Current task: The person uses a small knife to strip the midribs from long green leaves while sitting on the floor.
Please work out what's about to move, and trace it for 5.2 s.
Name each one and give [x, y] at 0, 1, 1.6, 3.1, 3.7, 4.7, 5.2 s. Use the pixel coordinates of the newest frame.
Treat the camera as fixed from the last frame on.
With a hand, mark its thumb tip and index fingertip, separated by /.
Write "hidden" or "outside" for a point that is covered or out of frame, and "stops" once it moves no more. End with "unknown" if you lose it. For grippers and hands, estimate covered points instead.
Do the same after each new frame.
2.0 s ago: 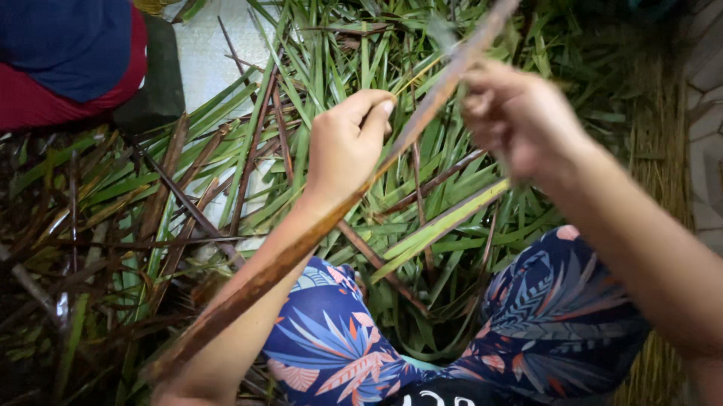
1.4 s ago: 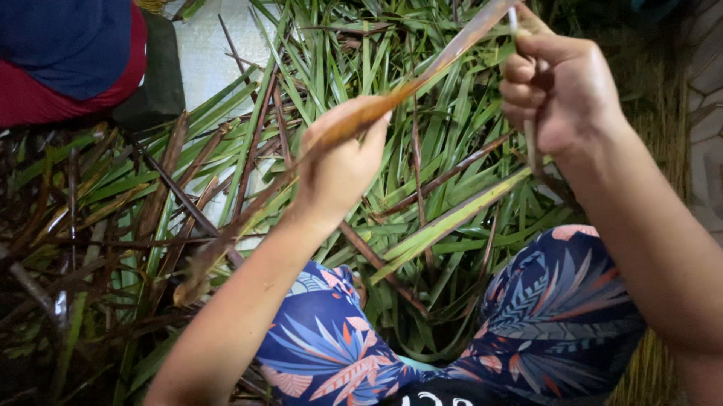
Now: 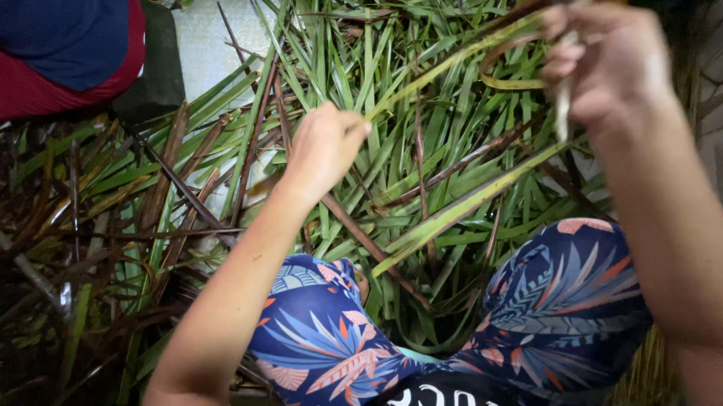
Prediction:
small knife: [566, 56] [547, 58] [516, 47] [429, 125] [425, 129] [425, 121] [424, 137]
long brown leaf: [418, 85] [480, 47] [584, 23] [430, 79] [410, 75] [411, 78] [416, 89]
left hand: [372, 123]/[361, 157] [401, 125]/[417, 134] [412, 81]/[409, 40] [393, 113]/[410, 121] [388, 118]/[402, 131] [384, 114]/[393, 112] [385, 117]/[395, 113]
right hand: [569, 18]/[568, 13] [548, 8]/[545, 11] [520, 24]/[502, 46] [419, 122]/[398, 114] [414, 126]/[399, 101] [415, 119]/[399, 103] [416, 132]/[398, 117]

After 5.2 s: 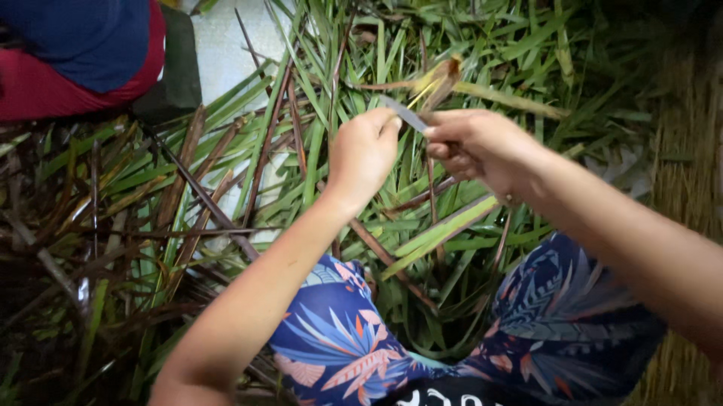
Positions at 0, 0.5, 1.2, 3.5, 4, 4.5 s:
small knife: [436, 138] [484, 82] [535, 63] [664, 344] [407, 64] [543, 35]
long brown leaf: [429, 90] [418, 91] [407, 103] hidden hidden hidden
left hand: [398, 117]/[408, 114] [389, 126]/[404, 132] [384, 125]/[398, 134] unknown
right hand: [428, 133]/[410, 118] [485, 69]/[474, 66] [530, 41]/[519, 28] [672, 285]/[669, 289] [386, 112]/[398, 26] outside

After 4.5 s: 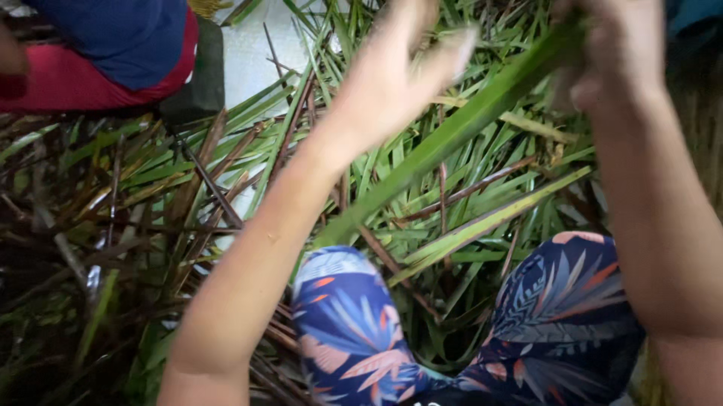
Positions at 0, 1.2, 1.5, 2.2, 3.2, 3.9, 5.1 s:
small knife: [571, 56] [460, 120] [461, 121] [465, 138] [460, 133] [487, 96] [508, 94]
long green leaf: [486, 107] [464, 69] [457, 74] [440, 94] [433, 101] [432, 106] [429, 108]
right hand: [563, 5]/[585, 4] [457, 112]/[443, 87] [454, 112]/[486, 115] [457, 129]/[436, 100] [457, 118]/[451, 93] [486, 91]/[483, 66] [506, 74]/[500, 60]

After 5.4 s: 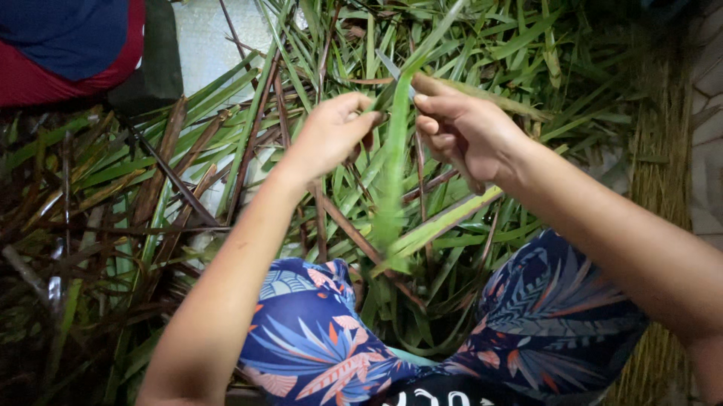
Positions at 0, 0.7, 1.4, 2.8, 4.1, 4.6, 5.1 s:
small knife: [425, 113] [530, 68] [571, 54] [444, 87] [441, 89] [430, 100] [439, 97]
long green leaf: [395, 88] [407, 91] [403, 77] [415, 80] [434, 54] [429, 66] [413, 86]
left hand: [377, 118]/[382, 120] [348, 141]/[339, 150] [297, 138]/[300, 144] [399, 110]/[404, 91] [399, 83]/[407, 77] [400, 92]/[419, 80] [404, 90]/[418, 107]
right hand: [421, 97]/[414, 75] [524, 29]/outside [570, 14]/[576, 15] [445, 75]/[438, 80] [435, 84]/[430, 55] [432, 98]/[407, 71] [447, 103]/[424, 68]

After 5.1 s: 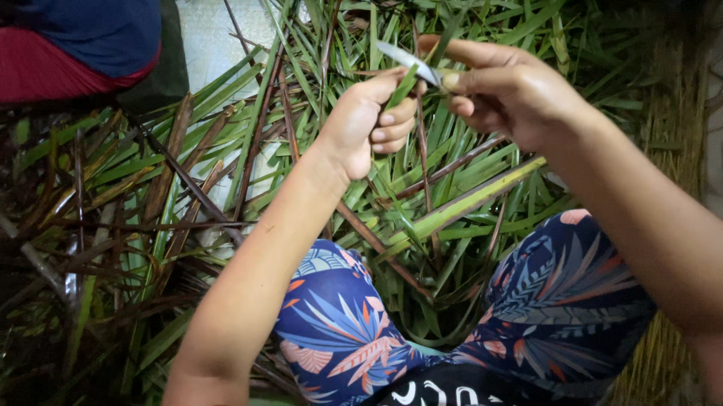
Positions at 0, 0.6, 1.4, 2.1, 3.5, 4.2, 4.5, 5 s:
small knife: [443, 83] [439, 89] [508, 56] [466, 68] [473, 71] [535, 64] [482, 85] [464, 87]
long green leaf: [416, 73] [412, 80] [426, 73] [424, 62] [419, 71] [431, 57] [433, 68] [431, 65]
left hand: [407, 77]/[421, 94] [401, 81]/[418, 97] [400, 109]/[405, 112] [394, 91]/[400, 79] [390, 95]/[397, 86] [379, 96]/[388, 98] [407, 88]/[411, 73] [411, 95]/[424, 98]
right hand: [451, 89]/[427, 55] [447, 93]/[423, 53] [503, 47]/[485, 6] [467, 63]/[456, 34] [469, 64]/[461, 35] [527, 26]/[534, 24] [472, 65]/[459, 34] [459, 66]/[446, 33]

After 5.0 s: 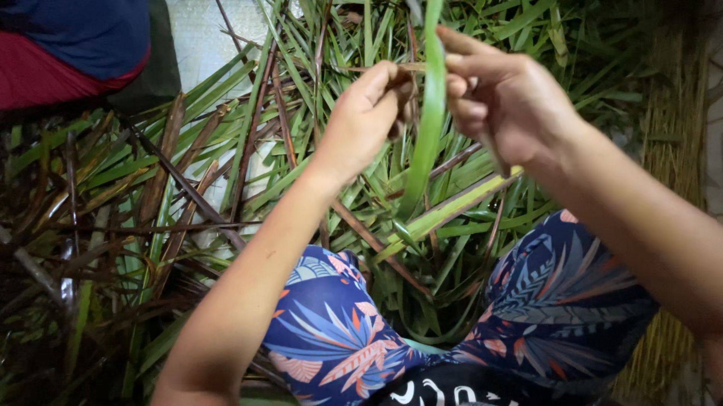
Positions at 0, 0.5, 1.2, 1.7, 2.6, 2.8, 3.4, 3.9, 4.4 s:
small knife: [458, 85] [474, 71] [479, 80] [531, 64] hidden hidden hidden [426, 105] [449, 85]
long green leaf: [423, 62] [433, 64] [444, 66] [463, 62] [386, 69] [326, 93] [411, 140] [342, 51] [454, 50]
left hand: [403, 93]/[417, 96] [424, 80]/[418, 63] [445, 83]/[455, 76] [415, 94]/[430, 90] [306, 102]/[320, 103] [317, 89]/[335, 85] [396, 151]/[392, 165] [348, 44]/[367, 46] [397, 87]/[405, 85]
right hand: [452, 63]/[438, 29] [468, 50]/[456, 12] [469, 52]/[450, 17] [516, 21]/[529, 30] unknown

